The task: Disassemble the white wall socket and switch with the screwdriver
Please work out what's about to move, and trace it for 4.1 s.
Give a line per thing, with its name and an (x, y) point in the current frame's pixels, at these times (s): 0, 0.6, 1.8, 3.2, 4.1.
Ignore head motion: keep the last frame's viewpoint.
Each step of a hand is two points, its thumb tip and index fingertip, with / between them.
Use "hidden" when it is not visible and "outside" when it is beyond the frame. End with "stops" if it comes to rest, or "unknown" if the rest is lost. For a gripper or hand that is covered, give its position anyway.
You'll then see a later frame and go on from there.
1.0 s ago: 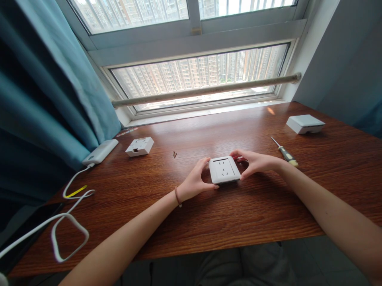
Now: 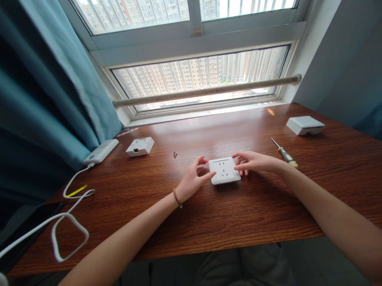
white wall socket plate: (224, 170) (220, 166) (167, 141) (162, 145) (160, 144)
left hand: (214, 173)/(207, 158) (215, 174)/(208, 159) (160, 147)/(157, 144) (157, 151)/(155, 149) (165, 150)/(153, 145)
right hand: (235, 169)/(229, 161) (230, 170)/(221, 158) (222, 168)/(220, 162) (222, 168)/(221, 159) (222, 168)/(222, 159)

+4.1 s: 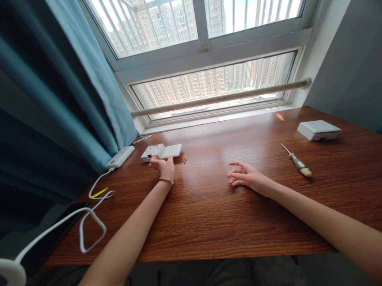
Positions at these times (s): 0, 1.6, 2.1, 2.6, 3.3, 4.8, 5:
white switch box: (319, 130) (317, 127) (318, 125) (281, 128) (235, 157) (231, 168) (231, 168)
green and yellow screwdriver: (298, 162) (298, 162) (298, 162) (298, 162) (298, 162) (297, 161) (287, 155)
white square switch frame: (321, 126) (318, 123) (319, 121) (283, 122) (234, 150) (230, 163) (230, 164)
white switch rocker: hidden hidden hidden hidden (239, 155) (235, 164) (235, 165)
white switch rocker: hidden hidden hidden hidden (229, 157) (225, 165) (226, 166)
left hand: (176, 156)/(165, 151) (309, 137)/(294, 124) (318, 131)/(312, 124) (276, 153)/(263, 131) (228, 190)/(225, 166) (230, 176)/(221, 153) (231, 179)/(220, 154)
right hand: (230, 174)/(230, 165) (327, 126)/(334, 126) (334, 119)/(324, 123) (293, 136)/(289, 126) (248, 180)/(251, 156) (283, 158)/(296, 159) (279, 153)/(282, 153)

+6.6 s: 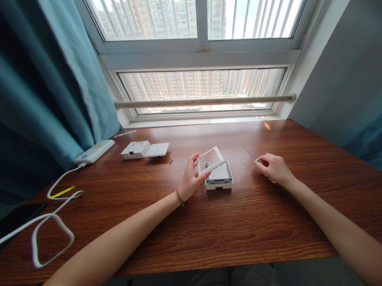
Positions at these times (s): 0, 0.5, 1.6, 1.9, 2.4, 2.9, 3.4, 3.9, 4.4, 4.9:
green and yellow screwdriver: (261, 164) (263, 168) (264, 169) (264, 169) (264, 169) (264, 169) (262, 166) (255, 157) (249, 166) (247, 171)
white square switch frame: (210, 161) (221, 173) (222, 177) (237, 156) (237, 160) stops
white switch rocker: (214, 172) (214, 172) (214, 172) (212, 171) (212, 172) (212, 173) (210, 175) (209, 176) stops
left hand: (209, 172)/(201, 155) (220, 190)/(211, 160) (224, 197)/(216, 162) (221, 192)/(209, 156) (217, 187)/(213, 162) (217, 189)/(215, 164) (214, 192)/(215, 166) (219, 187)/(215, 166) (219, 186)/(216, 167) (220, 188)/(217, 169)
right hand: (256, 163)/(257, 164) (258, 164)/(261, 166) (234, 196)/(223, 191) (247, 171)/(240, 163) (245, 167)/(241, 168) (244, 168)/(243, 169) (259, 165)/(266, 161) (258, 161)/(256, 159) (256, 169)/(245, 165) (249, 173)/(242, 170)

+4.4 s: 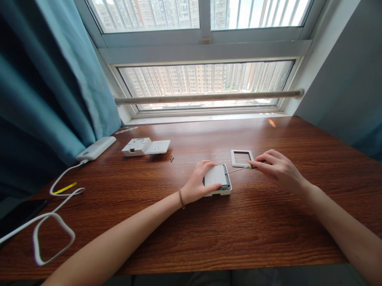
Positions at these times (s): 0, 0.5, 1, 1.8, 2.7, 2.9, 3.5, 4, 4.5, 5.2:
green and yellow screwdriver: (254, 166) (251, 170) (250, 173) (248, 172) (250, 169) (250, 172) (249, 173) (244, 181) (255, 187) (258, 169)
white switch rocker: (221, 175) (221, 175) (220, 176) (219, 175) (220, 176) (220, 176) (219, 175) (219, 175) (219, 176) (247, 158)
left hand: (221, 186)/(218, 166) (222, 188)/(220, 168) (222, 187)/(219, 168) (221, 189)/(218, 167) (222, 188)/(219, 168) (222, 190)/(219, 167) (222, 188)/(219, 168) (222, 190)/(220, 168) (226, 195)/(217, 169) (219, 195)/(217, 160)
right hand: (260, 169)/(248, 164) (253, 173)/(245, 169) (251, 175)/(245, 173) (250, 173)/(244, 173) (255, 172)/(246, 167) (253, 174)/(247, 172) (249, 176)/(246, 172) (245, 181)/(244, 185) (248, 183)/(245, 179) (254, 168)/(248, 163)

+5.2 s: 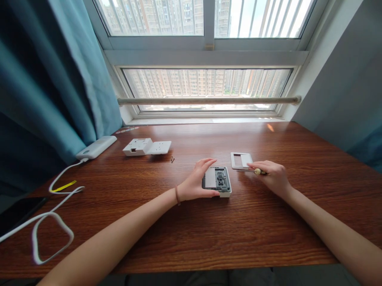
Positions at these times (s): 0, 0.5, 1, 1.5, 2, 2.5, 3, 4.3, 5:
green and yellow screwdriver: (257, 171) (256, 168) (252, 172) (242, 177) (243, 177) (249, 205) (251, 192) (252, 170) (206, 159)
white switch rocker: (211, 178) (210, 177) (211, 178) (211, 178) (212, 178) (218, 184) (231, 170) (242, 159) (242, 159)
left hand: (219, 196)/(218, 161) (210, 189)/(214, 169) (213, 188)/(214, 169) (215, 191)/(215, 169) (215, 191)/(214, 172) (223, 201)/(219, 175) (227, 203)/(217, 160) (224, 193)/(218, 161) (211, 163)/(217, 168)
right hand: (253, 170)/(248, 166) (253, 167)/(249, 164) (246, 175)/(250, 168) (239, 180)/(238, 167) (239, 177)/(241, 176) (238, 194)/(235, 185) (244, 183)/(238, 179) (248, 167)/(248, 165) (206, 147)/(190, 135)

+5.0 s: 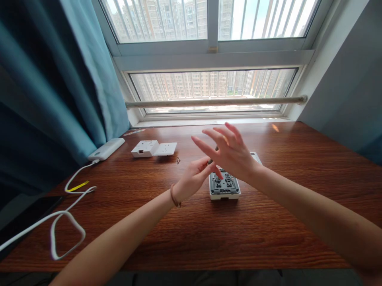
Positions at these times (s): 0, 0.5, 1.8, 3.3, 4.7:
white switch box: (224, 185) (223, 183) (223, 182) (222, 182) (221, 175)
green and yellow screwdriver: (213, 160) (197, 150) (202, 157) (210, 156) (207, 151)
left hand: (218, 164)/(223, 169) (198, 152)/(205, 148) (214, 165)/(206, 161) (219, 165)/(213, 160) (215, 159)/(213, 151)
right hand: (213, 148)/(198, 137) (225, 189)/(223, 166) (225, 198)/(221, 167) (225, 197)/(221, 167) (223, 188)/(222, 163)

